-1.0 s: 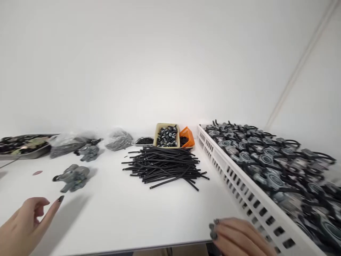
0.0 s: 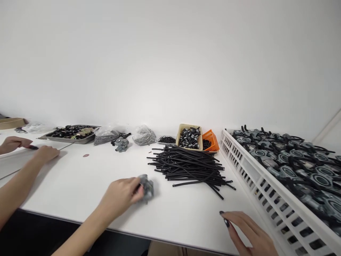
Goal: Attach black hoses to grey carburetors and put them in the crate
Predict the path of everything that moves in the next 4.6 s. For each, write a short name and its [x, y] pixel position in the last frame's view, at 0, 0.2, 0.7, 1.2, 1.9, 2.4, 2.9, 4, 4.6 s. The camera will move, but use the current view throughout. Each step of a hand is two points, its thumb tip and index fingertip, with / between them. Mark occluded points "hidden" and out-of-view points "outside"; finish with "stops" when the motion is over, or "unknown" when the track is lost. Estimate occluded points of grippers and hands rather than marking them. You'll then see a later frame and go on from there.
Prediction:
grey carburetor: [144, 188] [177, 204] [191, 185] [190, 185] [185, 181] stops
carburetor cap with black elbow: hidden hidden hidden [189, 135] [194, 165] stops
left hand: [141, 185]/[139, 188] [179, 198]/[174, 201] [194, 182]/[191, 177] [193, 196]/[195, 173] [188, 177]/[190, 171] stops
right hand: [229, 225]/[222, 217] [215, 197]/[207, 193] [187, 143]/[185, 144] [187, 136]/[186, 135] [194, 164]/[191, 162] [193, 169]/[191, 165] stops

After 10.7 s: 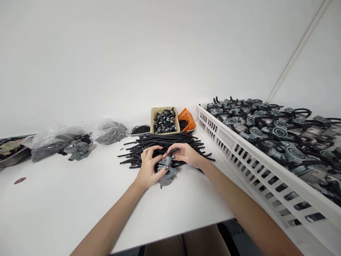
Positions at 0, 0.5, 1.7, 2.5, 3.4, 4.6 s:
right hand: [170, 159]/[168, 154] [168, 161]/[167, 154] [172, 160]/[166, 142] [172, 161]/[166, 138] [172, 162]/[166, 139] [168, 161]/[166, 145]

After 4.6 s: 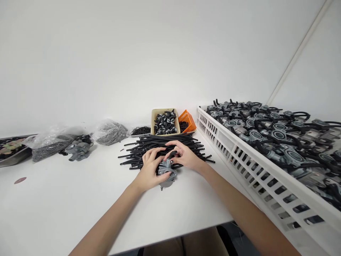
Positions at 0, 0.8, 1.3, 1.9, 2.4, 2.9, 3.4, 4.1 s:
grey carburetor: [167, 173] [167, 172] [166, 173] [163, 180] [152, 159] [133, 150] [137, 150] [142, 153]
carburetor cap with black elbow: [170, 156] [170, 156] [170, 156] [165, 155] [149, 137] [126, 130] [128, 130] [135, 136]
black rubber hose: hidden hidden hidden hidden hidden [179, 148] [196, 134] [189, 153]
left hand: [170, 172]/[170, 159] [170, 171]/[169, 160] [169, 171]/[169, 158] [155, 172]/[172, 165] [146, 150]/[152, 144] [123, 143]/[137, 139] [129, 144]/[134, 138] [142, 149]/[135, 143]
right hand: [169, 162]/[166, 146] [170, 156]/[168, 156] [168, 162]/[165, 158] [166, 159]/[160, 161] [176, 146]/[174, 145] [183, 148]/[182, 149] [179, 140]/[184, 134] [158, 159]/[159, 159]

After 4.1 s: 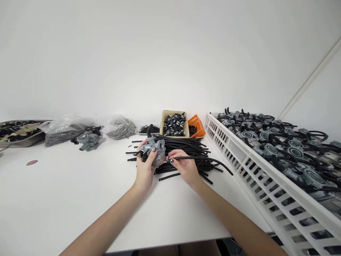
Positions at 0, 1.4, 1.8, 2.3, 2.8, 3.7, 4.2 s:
grey carburetor: [155, 151] [156, 154] [162, 158] [165, 162] [168, 170] [153, 151] [154, 151]
carburetor cap with black elbow: [150, 134] [149, 135] [160, 137] [166, 141] [172, 148] [157, 134] [158, 134]
black rubber hose: [202, 158] [199, 155] [176, 143] [171, 164] [174, 176] [160, 158] [165, 156]
left hand: [156, 148]/[147, 140] [153, 146]/[151, 143] [154, 148]/[158, 143] [153, 146]/[167, 148] [159, 151]/[174, 161] [156, 149]/[147, 140] [158, 150]/[149, 141]
right hand: [170, 160]/[170, 160] [170, 158]/[167, 156] [172, 158]/[176, 149] [174, 163]/[170, 145] [178, 178]/[175, 138] [164, 171]/[163, 169] [171, 161]/[170, 161]

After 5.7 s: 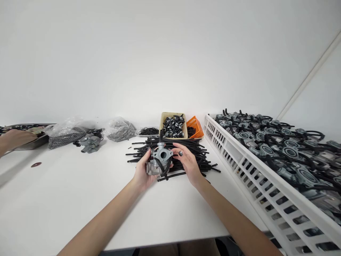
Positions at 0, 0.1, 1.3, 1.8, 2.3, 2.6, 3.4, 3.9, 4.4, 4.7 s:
grey carburetor: [160, 161] [164, 168] [162, 160] [232, 192] outside outside [335, 171] [328, 173] [329, 175] [339, 182]
carburetor cap with black elbow: [161, 139] [168, 145] [161, 141] [258, 182] outside hidden hidden hidden hidden hidden
black rubber hose: [165, 169] [165, 178] [163, 164] [229, 198] outside outside outside [340, 185] [340, 178] outside
left hand: [153, 148]/[164, 146] [158, 151]/[172, 152] [152, 151]/[156, 144] [161, 159]/[163, 145] unknown
right hand: [178, 152]/[173, 144] [182, 151]/[177, 142] [164, 177]/[169, 144] [218, 215]/[255, 172] outside outside outside/[330, 156] outside/[327, 157] outside/[325, 159] outside/[331, 165]

